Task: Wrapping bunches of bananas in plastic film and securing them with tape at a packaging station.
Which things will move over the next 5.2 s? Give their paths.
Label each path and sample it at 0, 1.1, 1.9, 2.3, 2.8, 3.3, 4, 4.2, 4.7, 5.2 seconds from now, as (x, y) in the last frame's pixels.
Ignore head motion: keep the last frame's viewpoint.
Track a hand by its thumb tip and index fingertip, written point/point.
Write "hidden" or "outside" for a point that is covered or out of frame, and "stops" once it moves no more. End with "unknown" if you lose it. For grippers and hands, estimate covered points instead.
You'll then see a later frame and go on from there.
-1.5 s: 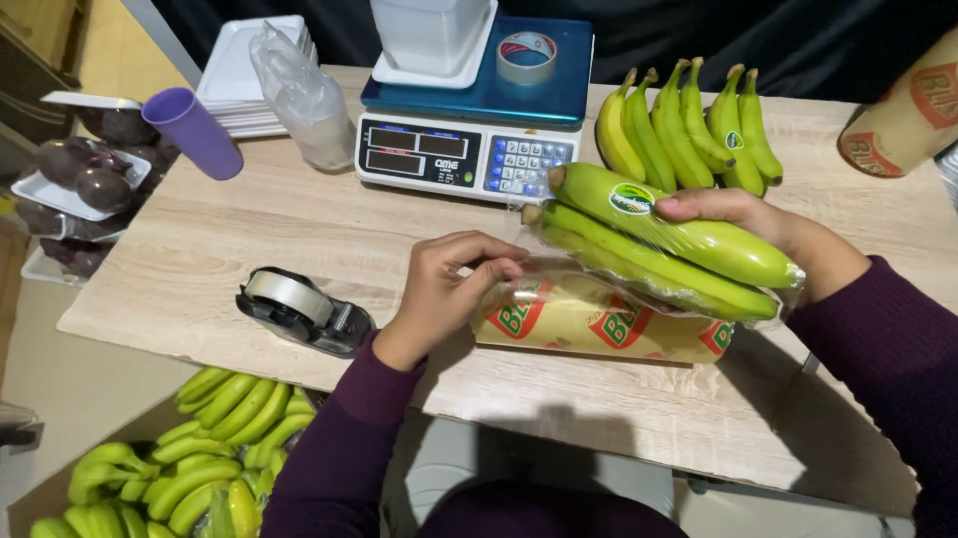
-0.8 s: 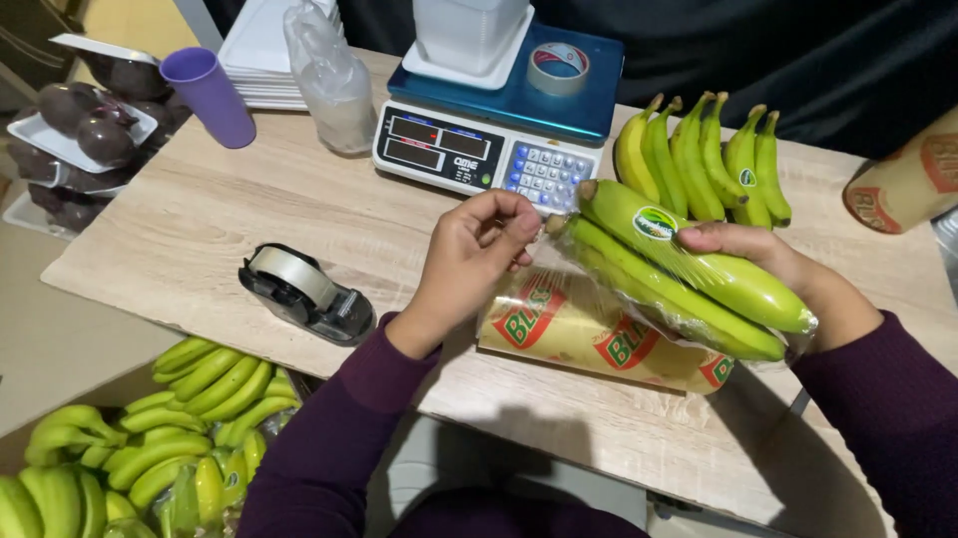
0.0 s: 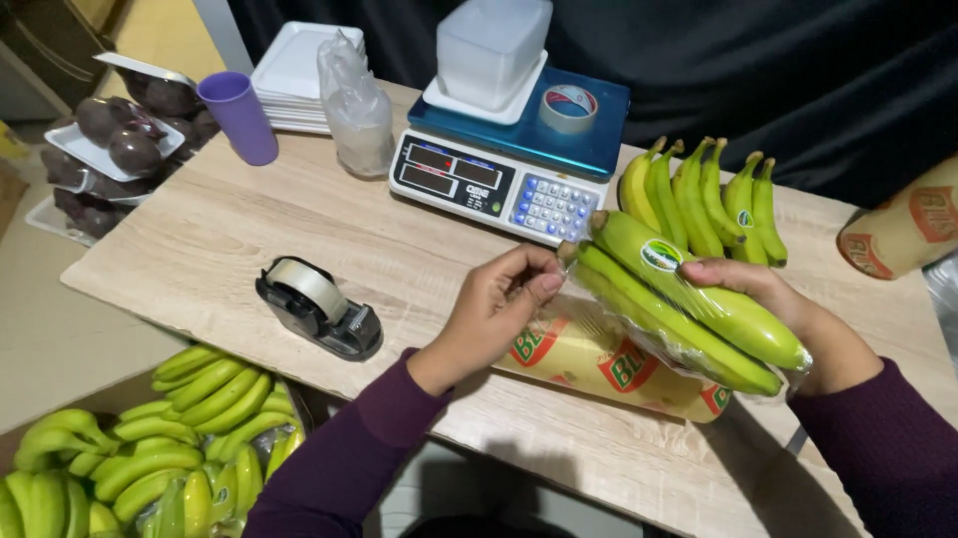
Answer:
bunch of green bananas in clear film: (681, 303) (684, 325) (654, 299) (638, 291) (634, 279) (633, 255) (641, 265) (639, 266) (631, 261) (637, 253)
small knife with yellow handle: (798, 439) (798, 439) (798, 439) (798, 439) (798, 439) (777, 431) (691, 379) (680, 372) (784, 342) (677, 355)
left hand: (559, 281)/(563, 280) (565, 368)/(582, 203) (589, 309)/(579, 235) (592, 291)/(586, 251) (592, 260)/(590, 258) (591, 240)/(582, 236) (593, 250)/(582, 240) (601, 257)/(583, 236) (571, 251)/(573, 240) (587, 244)/(575, 231)
right hand: (688, 272)/(642, 286) (664, 271)/(628, 320) (761, 351)/(703, 249) (712, 270)/(677, 245) (756, 296)/(754, 263) (780, 440)/(793, 452) (715, 388)/(699, 369) (709, 395)/(690, 375) (812, 374)/(786, 336) (689, 370)/(681, 336)

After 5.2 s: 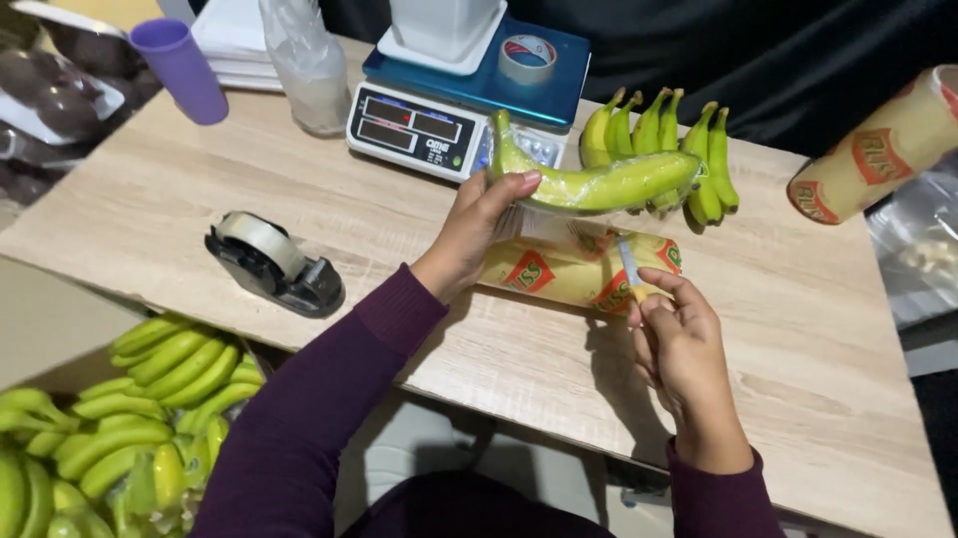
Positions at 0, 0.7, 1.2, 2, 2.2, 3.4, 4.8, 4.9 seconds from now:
bunch of green bananas in clear film: (596, 182) (600, 183) (581, 157) (552, 183) (581, 217) (584, 269) (593, 358) (563, 330)
small knife with yellow handle: (636, 284) (610, 279) (551, 259) (730, 364) (723, 371) (761, 389) stops
left hand: (544, 171)/(536, 168) (547, 173)/(537, 167) (534, 154)/(532, 145) (463, 178)/(495, 178) (489, 217)/(525, 213) (537, 264)/(525, 239) (530, 317)/(621, 381) (527, 321)/(573, 345)
right hand: (649, 303)/(642, 272) (624, 297)/(615, 268) (560, 273)/(551, 248) (740, 387)/(740, 369) (732, 393)/(738, 371) (681, 266)/(606, 235) (626, 388)/(603, 280) (618, 347)/(618, 275)

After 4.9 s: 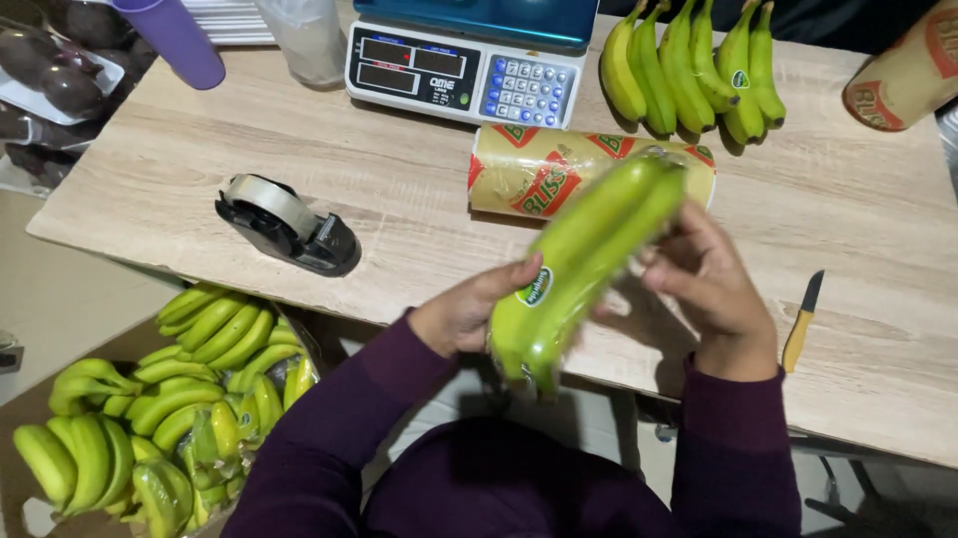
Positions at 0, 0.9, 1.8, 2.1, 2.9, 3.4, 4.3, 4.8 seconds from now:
bunch of green bananas in clear film: (584, 266) (559, 296) (536, 270) (541, 261) (539, 272) (530, 277) (529, 314) (570, 313)
left hand: (544, 258)/(595, 281) (524, 345)/(552, 252) (501, 308)/(516, 242) (510, 296)/(532, 241) (503, 311)/(515, 241) (504, 329)/(517, 228) (490, 324)/(559, 288) (537, 293)/(615, 341)
right hand: (644, 280)/(643, 203) (700, 264)/(693, 286) (631, 262)/(644, 243) (605, 250)/(614, 260) (629, 258)/(630, 267) (624, 280)/(618, 255) (683, 237)/(672, 245) (637, 223)/(632, 224)

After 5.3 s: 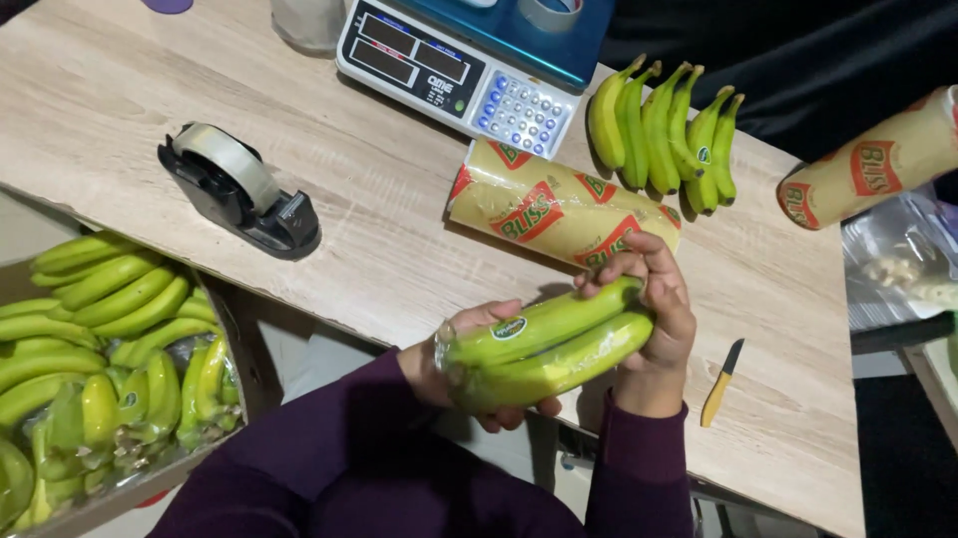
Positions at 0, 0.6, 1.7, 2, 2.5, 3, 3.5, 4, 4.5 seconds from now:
bunch of green bananas in clear film: (546, 347) (657, 255) (456, 418) (455, 464) (456, 444) (475, 453) (470, 468) (489, 482) (475, 510)
left hand: (512, 306)/(565, 371) (564, 356)/(534, 243) (457, 435)/(427, 402) (447, 470)/(450, 425) (471, 445)/(438, 396) (465, 482)/(458, 395) (460, 499)/(466, 404) (462, 505)/(486, 414) outside/(483, 459)
right hand: (657, 284)/(632, 235) (694, 290)/(624, 256) (555, 477)/(567, 435) (499, 455)/(490, 448) (506, 456)/(518, 456) (565, 444)/(576, 436) (519, 520)/(525, 495) (590, 521)/(594, 497) (560, 458)/(559, 462)

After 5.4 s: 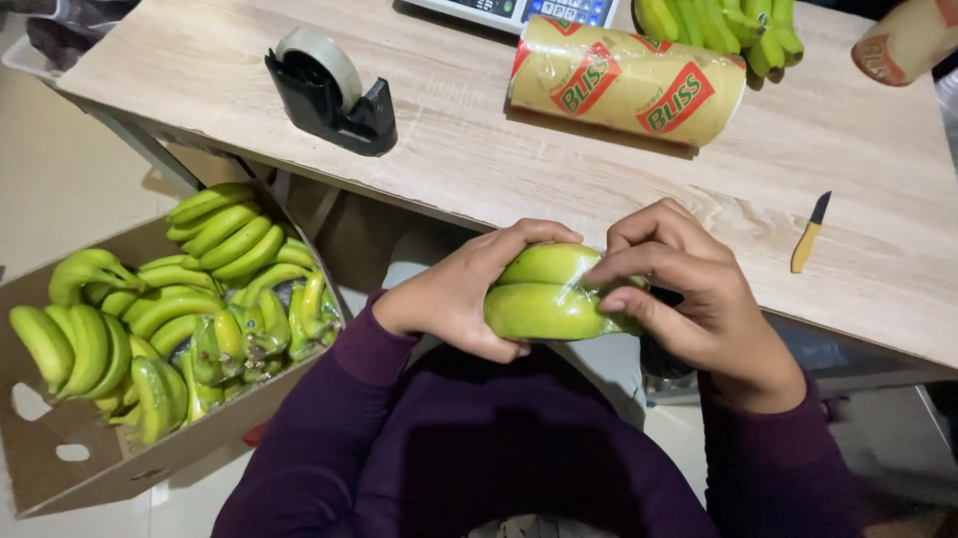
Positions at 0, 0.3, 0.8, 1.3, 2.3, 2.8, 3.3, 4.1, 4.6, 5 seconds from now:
bunch of green bananas in clear film: (557, 293) (550, 288) (551, 311) (392, 267) (254, 296) (237, 326) (235, 300) (266, 274) (271, 263) (362, 207)
black tape dispenser: (329, 93) (329, 93) (329, 93) (329, 93) (337, 90) (363, 117) (360, 97) (355, 60) (368, 65) (350, 70)
left hand: (528, 352)/(571, 240) (525, 347)/(566, 236) (527, 361)/(564, 261) (390, 334)/(383, 218) (230, 326)/(217, 213) (207, 343)/(153, 211) (196, 306)/(54, 185) (245, 314)/(239, 171) (248, 319)/(255, 170) (378, 264)/(321, 156)
right hand: (604, 295)/(590, 276) (616, 264)/(614, 278) (579, 252)/(582, 261) (428, 169)/(424, 158) (384, 67)/(393, 76) (424, 100)/(432, 103) unknown

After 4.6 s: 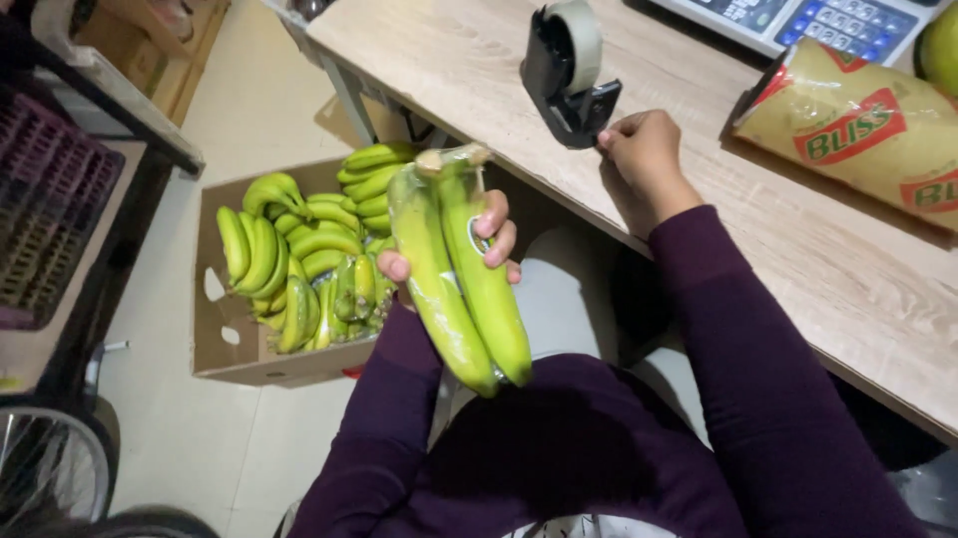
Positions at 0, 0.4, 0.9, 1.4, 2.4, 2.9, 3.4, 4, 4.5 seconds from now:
bunch of green bananas in clear film: (458, 269) (556, 239) (644, 338) (653, 368) (597, 318) (330, 219) (320, 223) (401, 178) (413, 190)
left hand: (424, 316)/(469, 178) (547, 294)/(541, 184) (629, 371)/(665, 281) (627, 395)/(676, 315) (593, 373)/(601, 251) (358, 239)/(303, 202) (274, 230)/(300, 213) (365, 209)/(416, 190) (375, 214)/(426, 204)
right hand: (593, 137)/(595, 142) (654, 173)/(661, 130) (748, 313)/(711, 214) (680, 347)/(619, 244) (660, 317)/(650, 239) unknown

